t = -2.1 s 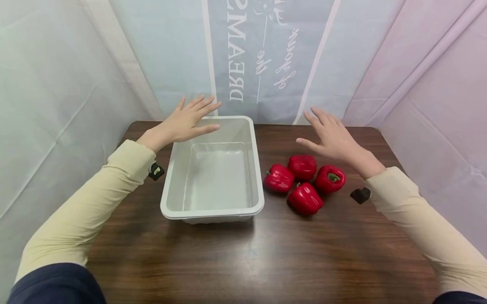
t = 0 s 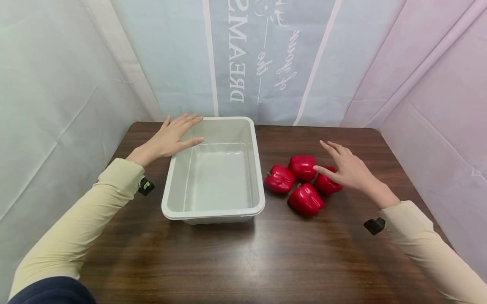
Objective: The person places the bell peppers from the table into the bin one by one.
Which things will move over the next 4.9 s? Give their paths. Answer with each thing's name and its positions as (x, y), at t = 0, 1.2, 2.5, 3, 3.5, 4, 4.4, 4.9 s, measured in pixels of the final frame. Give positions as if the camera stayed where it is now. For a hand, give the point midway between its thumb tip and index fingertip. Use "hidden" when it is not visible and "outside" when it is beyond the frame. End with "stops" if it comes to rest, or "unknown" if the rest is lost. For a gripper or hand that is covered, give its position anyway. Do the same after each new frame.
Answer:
red bell pepper: (329, 181) (329, 181) (329, 181) (329, 180) (329, 178) (329, 174) (329, 171) (329, 169)
right hand: (324, 156) (327, 165) (327, 176) (329, 177) (328, 175) (328, 171) (326, 167) (326, 165)

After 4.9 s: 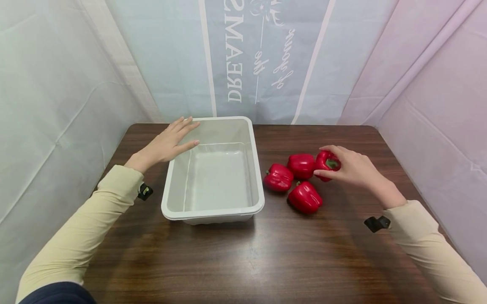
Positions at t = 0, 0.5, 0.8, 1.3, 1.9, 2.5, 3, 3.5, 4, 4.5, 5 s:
red bell pepper: (326, 165) (325, 160) (322, 157) (317, 151) (311, 147) (304, 150) (299, 148) (297, 145) (294, 138) (287, 135) (281, 136)
right hand: (324, 162) (322, 156) (319, 154) (313, 147) (307, 144) (298, 145) (294, 144) (291, 141) (288, 135) (281, 131) (274, 132)

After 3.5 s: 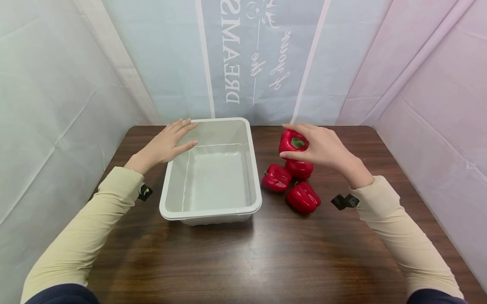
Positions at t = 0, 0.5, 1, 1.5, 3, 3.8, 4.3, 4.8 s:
red bell pepper: (293, 144) (290, 138) (283, 135) (277, 136) (263, 134) (254, 135) (251, 136) (245, 137)
right hand: (288, 141) (284, 134) (277, 131) (270, 132) (255, 131) (246, 132) (242, 133) (236, 135)

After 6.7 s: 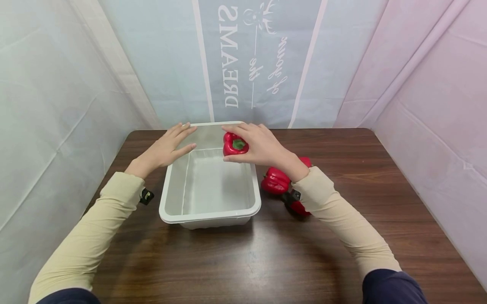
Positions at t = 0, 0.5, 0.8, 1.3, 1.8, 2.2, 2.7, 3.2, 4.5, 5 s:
red bell pepper: (235, 145) (234, 147) (233, 147) (232, 148) (232, 150) (231, 151) (231, 151) (232, 152) (211, 173) (211, 173)
right hand: (226, 144) (225, 146) (224, 147) (223, 148) (222, 149) (223, 151) (223, 152) (223, 152) (239, 136) (243, 134)

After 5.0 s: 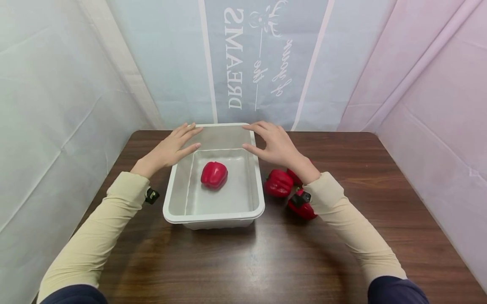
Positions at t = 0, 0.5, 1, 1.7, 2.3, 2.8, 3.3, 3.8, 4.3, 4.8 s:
right hand: (247, 136) (251, 136) (256, 138) (265, 141) (272, 146) (272, 149) (272, 154) (272, 160) (272, 165) (272, 167)

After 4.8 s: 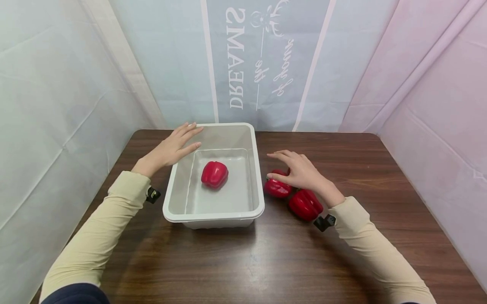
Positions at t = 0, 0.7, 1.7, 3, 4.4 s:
right hand: (273, 167) (273, 171) (272, 175) (270, 180) (271, 184)

